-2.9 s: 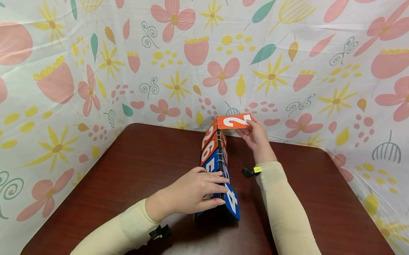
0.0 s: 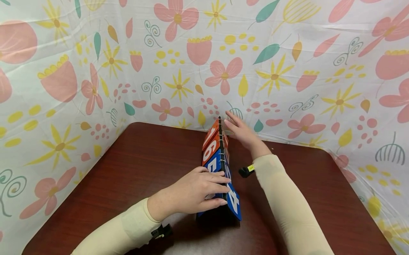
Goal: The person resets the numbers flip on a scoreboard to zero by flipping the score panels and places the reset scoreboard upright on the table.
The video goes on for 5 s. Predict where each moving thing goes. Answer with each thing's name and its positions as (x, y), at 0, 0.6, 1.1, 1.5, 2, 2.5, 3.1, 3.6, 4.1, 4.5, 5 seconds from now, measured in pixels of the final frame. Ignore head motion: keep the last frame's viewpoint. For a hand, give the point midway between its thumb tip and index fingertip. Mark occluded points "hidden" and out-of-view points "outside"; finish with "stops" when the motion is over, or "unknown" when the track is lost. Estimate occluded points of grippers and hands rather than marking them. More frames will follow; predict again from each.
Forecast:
orange number card 1/0: hidden hidden (226, 140) (230, 134) (234, 131) (235, 129) (236, 126) (237, 122) (237, 115) (228, 107) (206, 109)
right hand: (230, 117) (232, 136) (238, 137) (247, 137) (254, 133) (256, 130) (258, 124) (257, 119) (247, 112) (232, 106) (214, 113)

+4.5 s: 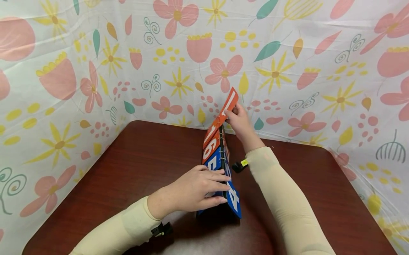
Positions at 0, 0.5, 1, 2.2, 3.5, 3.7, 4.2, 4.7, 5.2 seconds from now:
orange number card 1/0: (228, 106) (206, 107) (199, 128) (211, 132) stops
right hand: (232, 104) (214, 111) (215, 129) (220, 123) (234, 144) (234, 146) (240, 148) (241, 142) (241, 141)

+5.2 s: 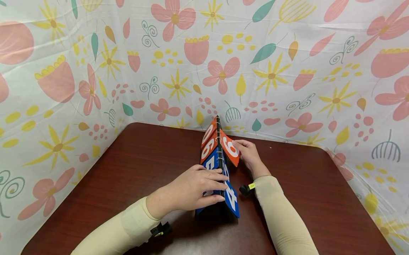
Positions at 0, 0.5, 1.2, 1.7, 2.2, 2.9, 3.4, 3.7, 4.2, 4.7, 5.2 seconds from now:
orange number card 6/5: (230, 148) (232, 145) (238, 136) (238, 129) (230, 117) (206, 119) (194, 136) (198, 147) (204, 152) (206, 147) (206, 147)
right hand: (239, 141) (243, 141) (255, 130) (255, 119) (240, 107) (209, 119) (210, 140) (211, 143) (209, 144) (203, 144) (231, 130)

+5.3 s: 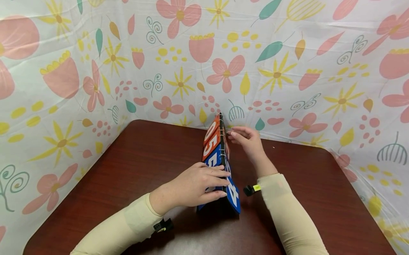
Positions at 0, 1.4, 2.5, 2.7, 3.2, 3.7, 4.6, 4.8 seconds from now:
orange number card 5/4: hidden (231, 150) (231, 149) (231, 149) (234, 145) (240, 141) (241, 127) (242, 126)
right hand: (237, 131) (241, 149) (242, 145) (243, 145) (249, 142) (254, 135) (261, 120) (260, 119)

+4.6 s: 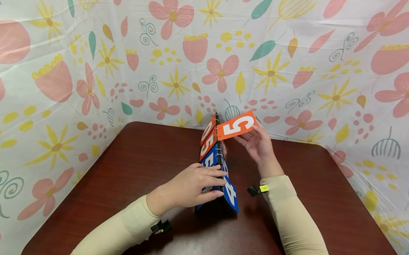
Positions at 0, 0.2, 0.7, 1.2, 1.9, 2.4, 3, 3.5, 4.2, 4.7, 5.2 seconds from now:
orange number card 5/4: (236, 126) (237, 125) (235, 123) (230, 120) (213, 119) (195, 140) (201, 149) (204, 150) (207, 146) stops
right hand: (256, 119) (255, 117) (250, 118) (246, 114) (216, 118) (212, 139) (213, 144) (211, 143) (208, 137) (230, 125) (228, 139)

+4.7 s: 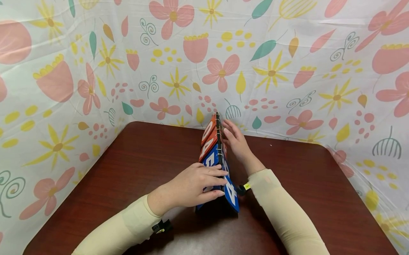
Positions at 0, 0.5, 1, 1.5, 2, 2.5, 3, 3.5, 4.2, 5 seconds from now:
orange number card 4: hidden hidden (225, 148) (227, 149) (229, 149) (231, 146) (235, 142) (238, 139) (238, 131) (237, 126)
right hand: (230, 125) (229, 138) (232, 144) (236, 147) (238, 149) (242, 144) (247, 139) (253, 130) (260, 122) (255, 118)

